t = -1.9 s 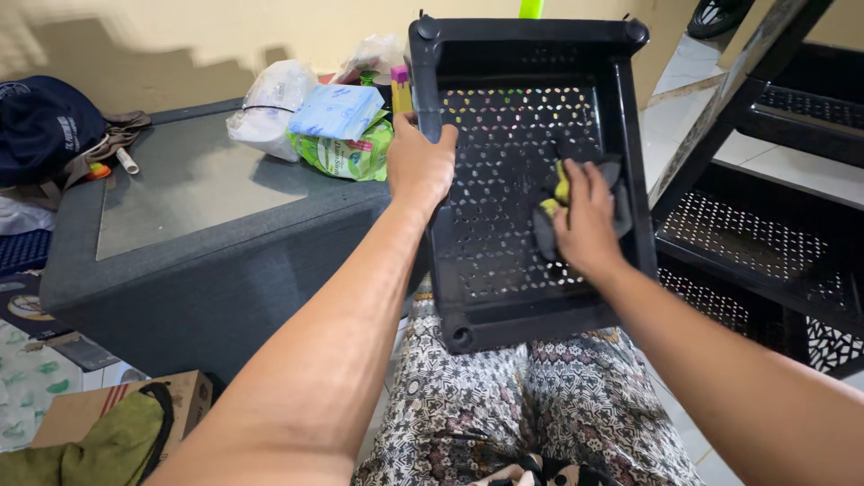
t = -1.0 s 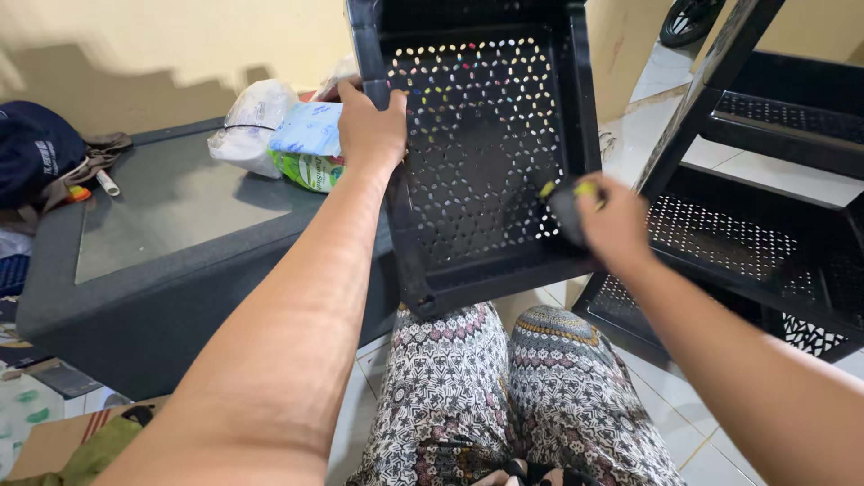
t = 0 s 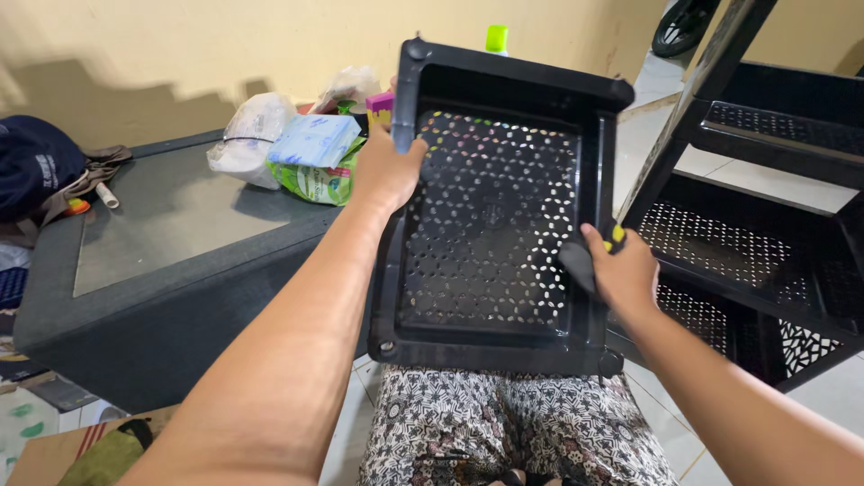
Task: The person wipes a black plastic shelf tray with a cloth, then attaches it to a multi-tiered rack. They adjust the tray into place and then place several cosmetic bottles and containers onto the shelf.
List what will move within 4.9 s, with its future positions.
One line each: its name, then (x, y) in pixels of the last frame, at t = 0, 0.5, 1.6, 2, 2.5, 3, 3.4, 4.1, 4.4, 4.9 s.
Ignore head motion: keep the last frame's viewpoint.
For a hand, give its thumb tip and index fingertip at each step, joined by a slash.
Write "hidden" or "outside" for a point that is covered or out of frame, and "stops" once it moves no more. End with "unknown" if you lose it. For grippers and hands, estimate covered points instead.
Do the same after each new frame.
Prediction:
black perforated plastic tray: (497, 216) (510, 212) (497, 195) (470, 199) (452, 144) (477, 172) (521, 217) (746, 185) outside outside
gray and yellow cloth: (583, 259) (607, 162) (588, 201) (577, 242) (607, 278) outside stops
left hand: (421, 144)/(394, 132) (437, 145)/(408, 123) (412, 139)/(386, 129) (376, 146)/(354, 144) (348, 85)/(326, 92) (371, 97)/(363, 113) (430, 108)/(427, 115) outside/(600, 35) outside outside/(749, 60)
right hand: (585, 226)/(609, 238) (614, 128)/(648, 136) (601, 152)/(613, 176) (598, 195)/(579, 228) (608, 249)/(598, 251) (602, 260)/(574, 307) (651, 141)/(628, 165) outside outside outside

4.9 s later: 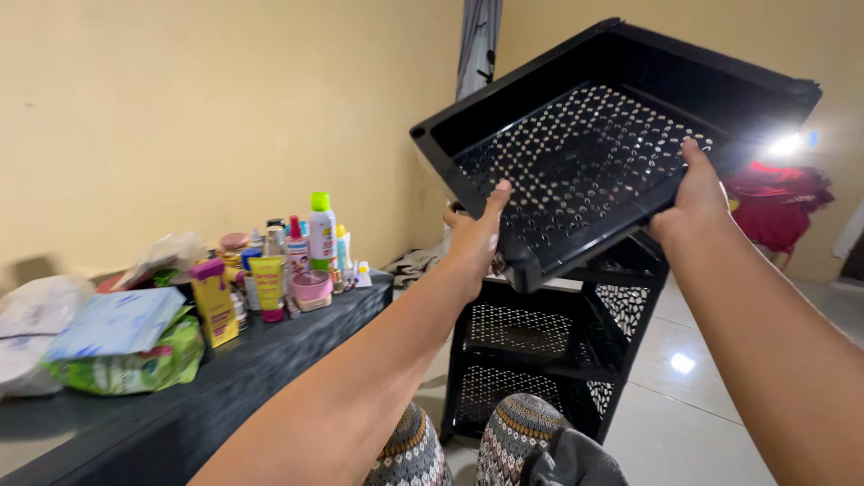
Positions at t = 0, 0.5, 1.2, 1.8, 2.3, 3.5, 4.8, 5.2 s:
black perforated plastic tray: (601, 151) (618, 101) (639, 112) (622, 123) (638, 127) (632, 125) (589, 118) (551, 115)
black multi-tiered plastic rack: (547, 337) (547, 337) (546, 284) (552, 296) (569, 300) (558, 310) (542, 308) (517, 308)
left hand: (502, 193)/(455, 213) (503, 115)/(494, 124) (485, 127)/(496, 135) (503, 135)/(481, 128) (531, 132)/(503, 133) (557, 166)/(537, 150) (458, 165)/(456, 183) (420, 172)/(403, 195)
right hand: (688, 140)/(655, 140) (736, 105)/(686, 120) (717, 95)/(676, 116) (704, 101)/(674, 121) (712, 107)/(682, 137) (651, 112)/(605, 147) (699, 116)/(643, 129) (682, 101)/(610, 125)

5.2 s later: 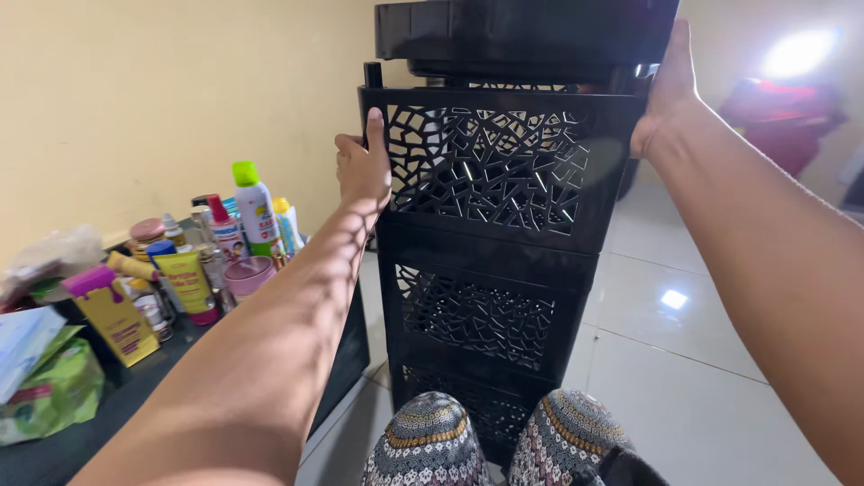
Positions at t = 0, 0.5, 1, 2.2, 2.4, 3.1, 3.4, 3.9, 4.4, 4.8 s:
black perforated plastic tray: (527, 34) (523, 36) (535, 34) (527, 28) (528, 26) (524, 20) (516, 18) (506, 32) (517, 41) (515, 40)
black multi-tiered plastic rack: (493, 263) (495, 263) (502, 269) (501, 267) (501, 267) (501, 267) (501, 267) (500, 274) (503, 278) (507, 279)
left hand: (375, 114)/(361, 143) (343, 112)/(348, 146) (352, 22)/(378, 54) (392, 30)/(356, 24) (389, 31)/(356, 21) (386, 20)/outside (360, 16)/(336, 3) (316, 42)/(329, 23) (333, 59)/(338, 45) (348, 39)/(333, 30)
right hand: (683, 7)/(596, 43) outside/(592, 42) outside/(604, 37) outside/(656, 31) outside/(647, 18) outside/(638, 7) outside/(630, 12) outside/(634, 24) outside/(637, 9) outside/(620, 20)

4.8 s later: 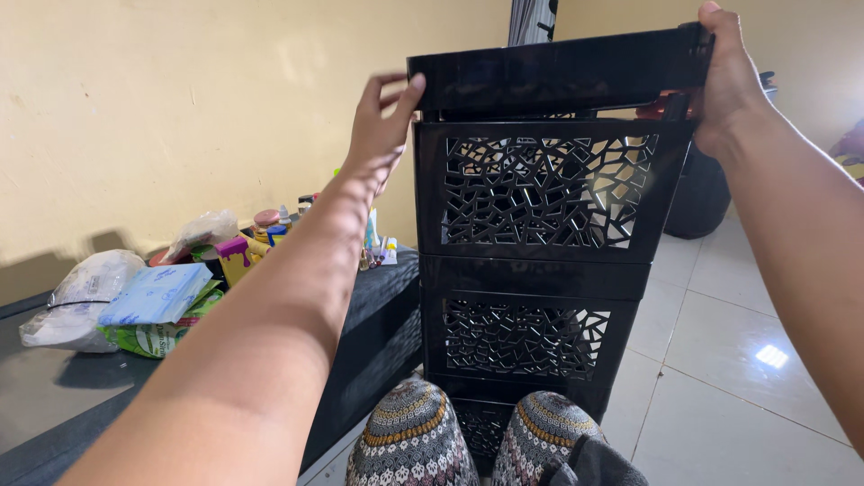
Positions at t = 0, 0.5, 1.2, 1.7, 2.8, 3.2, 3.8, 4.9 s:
black perforated plastic tray: (556, 74) (561, 76) (520, 72) (485, 69) (504, 78) (504, 75) (508, 71) (517, 81)
black multi-tiered plastic rack: (540, 274) (540, 274) (500, 275) (479, 279) (488, 281) stops
left hand: (422, 76)/(411, 69) (422, 71)/(423, 55) (386, 72)/(364, 56) (387, 80)/(345, 56) (364, 57)/(386, 47) (372, 63)/(390, 54) (387, 19)/(408, 28) (384, 52)/(416, 53)
right hand: (712, 7)/(654, 55) (771, 8)/(673, 66) (700, 16)/(631, 54) (614, 20)/(582, 29) (464, 116)/(453, 63) (477, 124)/(475, 85) (473, 3)/(456, 67) (459, 59)/(462, 36)

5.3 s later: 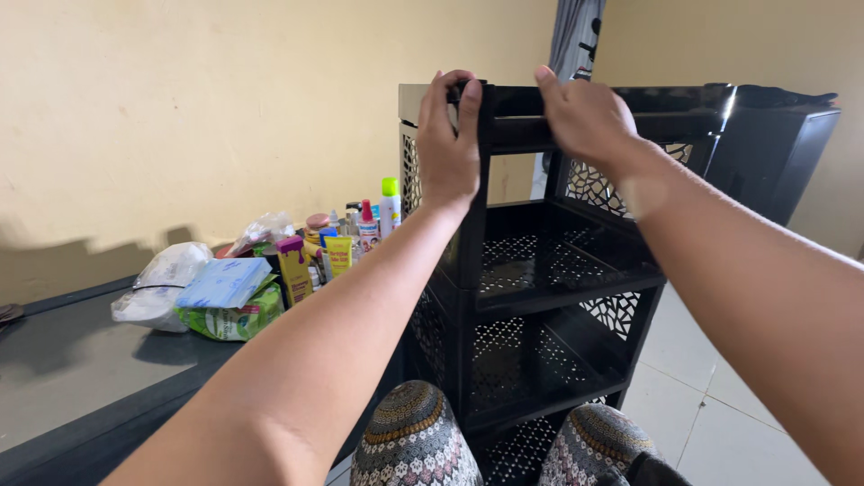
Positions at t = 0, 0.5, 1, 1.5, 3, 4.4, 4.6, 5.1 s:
black perforated plastic tray: (567, 113) (613, 120) (605, 124) (600, 121) (578, 119) (663, 93) (657, 88) (646, 99)
black multi-tiered plastic rack: (533, 297) (568, 306) (570, 307) (565, 302) (552, 308) (575, 314) (570, 311) (567, 312)
left hand: (473, 82)/(472, 79) (455, 81)/(454, 77) (493, 115)/(460, 97) (465, 109)/(443, 104) (601, 165)/(590, 157) (577, 171)/(534, 139) (564, 167)/(523, 141) (559, 164)/(516, 140)
right hand: (539, 66)/(555, 130) (542, 99)/(558, 125) (704, 101)/(722, 76) (733, 116)/(758, 91) (634, 103)/(631, 74) (541, 31)/(556, 47) (524, 32)/(545, 57) (507, 39)/(523, 59)

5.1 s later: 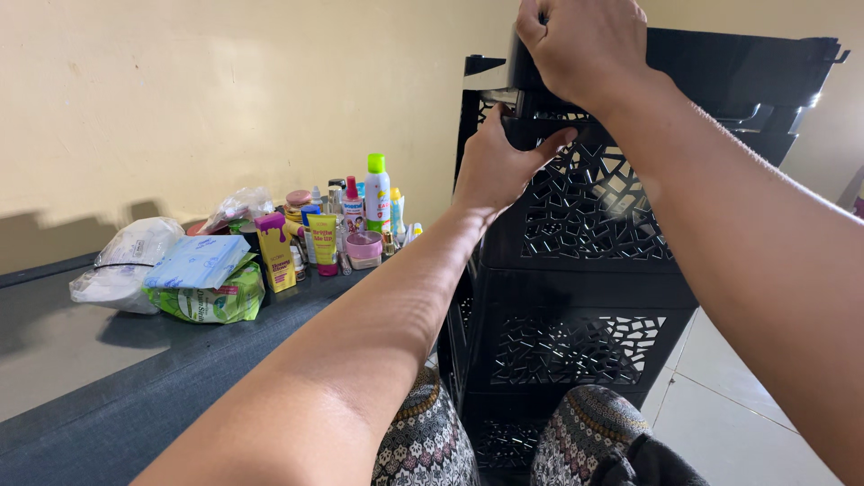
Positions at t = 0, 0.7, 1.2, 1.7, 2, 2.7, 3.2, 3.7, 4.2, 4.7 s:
black perforated plastic tray: (661, 74) (646, 81) (646, 81) (645, 87) (640, 88) (641, 84) (660, 84) (664, 79) (647, 83) (642, 83)
left hand: (575, 137)/(528, 112) (550, 133)/(517, 132) (560, 135)/(527, 131) (560, 134)/(526, 130) (557, 134)/(526, 127) (557, 135)/(524, 126) (558, 137)/(525, 134) (552, 121)/(502, 134) (515, 79)/(491, 58) (518, 83)/(499, 61)
right hand: (526, 4)/(539, 28) (504, 74)/(531, 50) (519, 49)/(529, 23) (518, 55)/(529, 24) (518, 52)/(541, 38) (529, 91)/(522, 46) (542, 95)/(520, 47) (557, 75)/(527, 43) (606, 56)/(587, 18) (805, 64)/(808, 61)

